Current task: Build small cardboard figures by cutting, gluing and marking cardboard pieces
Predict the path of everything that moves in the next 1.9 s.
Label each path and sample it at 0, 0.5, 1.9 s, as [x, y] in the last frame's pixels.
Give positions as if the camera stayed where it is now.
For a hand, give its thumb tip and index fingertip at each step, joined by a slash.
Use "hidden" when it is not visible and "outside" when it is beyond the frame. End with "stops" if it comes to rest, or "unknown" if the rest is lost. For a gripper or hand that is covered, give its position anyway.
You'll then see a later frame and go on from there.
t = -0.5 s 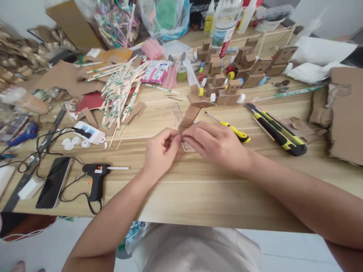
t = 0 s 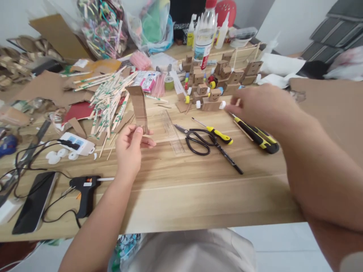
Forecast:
bent brown cardboard strip: [140, 108] [136, 108] [153, 111]
black-handled scissors: [192, 138] [192, 138] [184, 142]
left hand: [144, 125]/[140, 132] [144, 124]/[136, 131] [153, 127]/[147, 138]
right hand: [222, 110]/[230, 112] [221, 132]/[222, 137] [185, 146]/[185, 141]

